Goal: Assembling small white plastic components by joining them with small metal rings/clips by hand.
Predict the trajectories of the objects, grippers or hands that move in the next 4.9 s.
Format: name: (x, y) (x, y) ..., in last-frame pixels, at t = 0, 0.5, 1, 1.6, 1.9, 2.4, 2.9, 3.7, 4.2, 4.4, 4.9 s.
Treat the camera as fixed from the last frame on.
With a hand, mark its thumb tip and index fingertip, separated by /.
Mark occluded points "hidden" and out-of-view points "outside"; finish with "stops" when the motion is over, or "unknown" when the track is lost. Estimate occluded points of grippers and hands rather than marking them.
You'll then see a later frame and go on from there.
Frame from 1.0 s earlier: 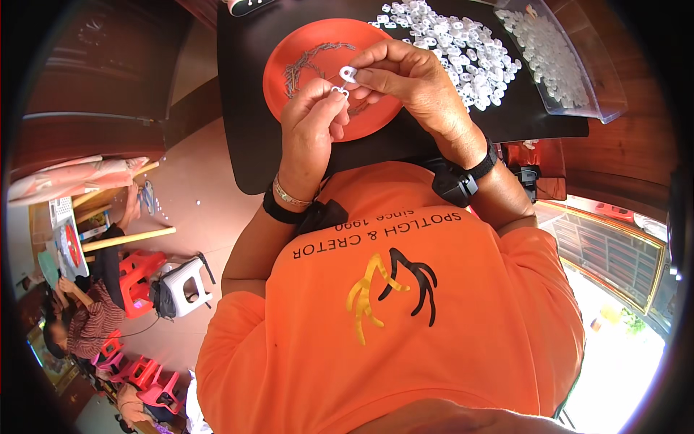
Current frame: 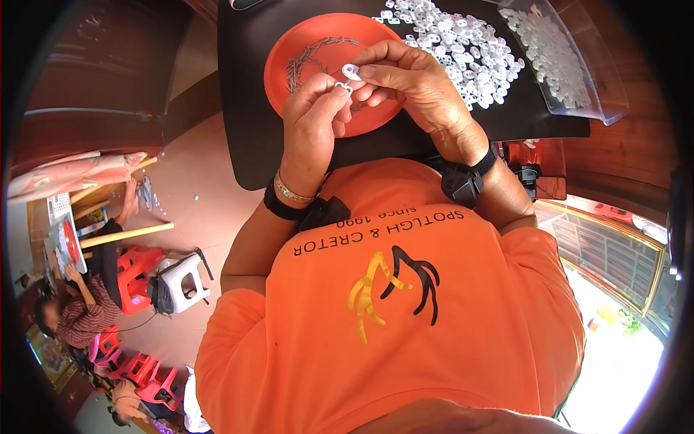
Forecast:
left hand: (342, 88)/(350, 100) (341, 87)/(349, 101) (339, 81)/(354, 91) (341, 72)/(363, 81) (332, 73)/(360, 81) (336, 76)/(359, 94) (312, 77)/(338, 87) (323, 83)/(344, 96) (322, 94)/(346, 105) (320, 97)/(344, 108) (339, 91)/(355, 108)
right hand: (365, 70)/(355, 65) (361, 78)/(353, 72) (354, 95)/(353, 75) (350, 92)/(349, 67) (348, 92)/(350, 72) (349, 95)/(350, 78) (582, 27)/(590, 21) (416, 60)/(414, 50) (421, 48)/(423, 45) (425, 39)/(426, 35) (376, 96)/(374, 93)

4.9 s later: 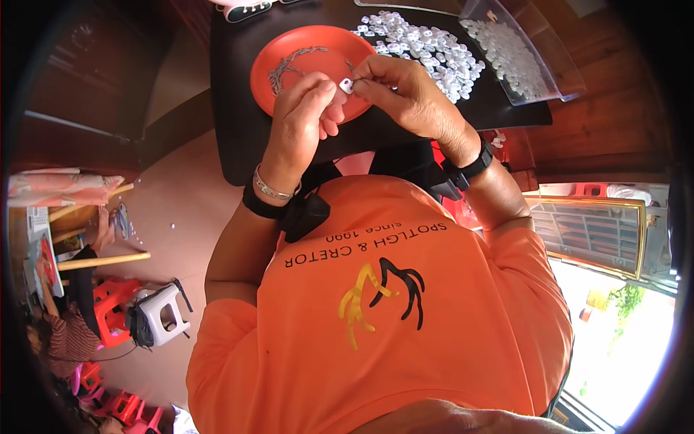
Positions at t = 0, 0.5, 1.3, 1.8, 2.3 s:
small white plastic insert: (346, 85) (330, 86) (288, 72) (282, 85) (286, 95)
left hand: (328, 81)/(340, 99) (327, 83)/(334, 102) (284, 76)/(297, 91) (276, 90)/(293, 102) (282, 96)/(298, 113)
right hand: (358, 88)/(356, 87) (346, 93)/(347, 85) (340, 88)/(336, 77) (326, 85)/(330, 80) (327, 78)/(328, 74)

